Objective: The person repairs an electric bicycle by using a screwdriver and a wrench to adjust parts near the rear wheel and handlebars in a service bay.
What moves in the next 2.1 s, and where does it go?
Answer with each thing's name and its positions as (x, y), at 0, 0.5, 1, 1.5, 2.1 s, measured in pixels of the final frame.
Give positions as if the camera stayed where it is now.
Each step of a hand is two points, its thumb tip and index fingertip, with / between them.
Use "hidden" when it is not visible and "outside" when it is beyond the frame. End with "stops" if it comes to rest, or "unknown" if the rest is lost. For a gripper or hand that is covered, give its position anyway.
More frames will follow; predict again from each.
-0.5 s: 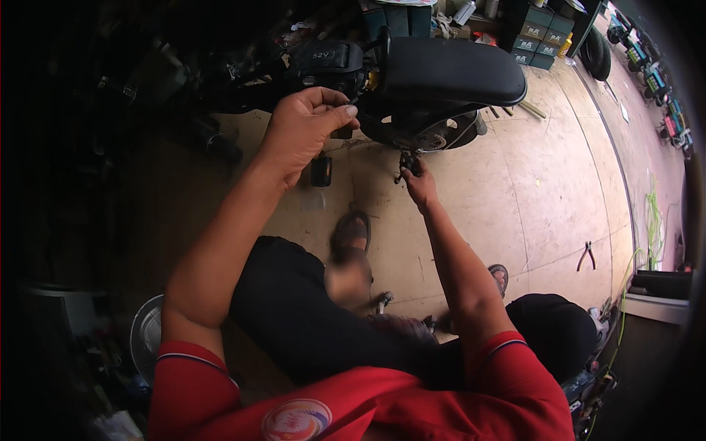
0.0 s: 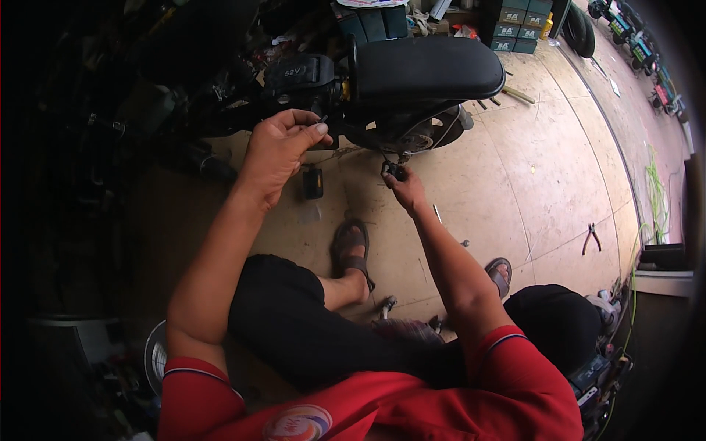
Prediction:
black metal brake assembly: (393, 172) (373, 187) (377, 187) (385, 199) (386, 194)
small dark bolt: (322, 121) (315, 116) (303, 118) (287, 122) (270, 131)
left hand: (323, 125)/(321, 123) (315, 121)/(316, 117) (302, 123)/(304, 117) (284, 130)/(286, 121) (267, 138)/(271, 128)
right hand: (387, 174)/(397, 167) (373, 188)/(377, 190) (376, 188)/(377, 187) (374, 193)/(382, 200) (376, 188)/(382, 190)

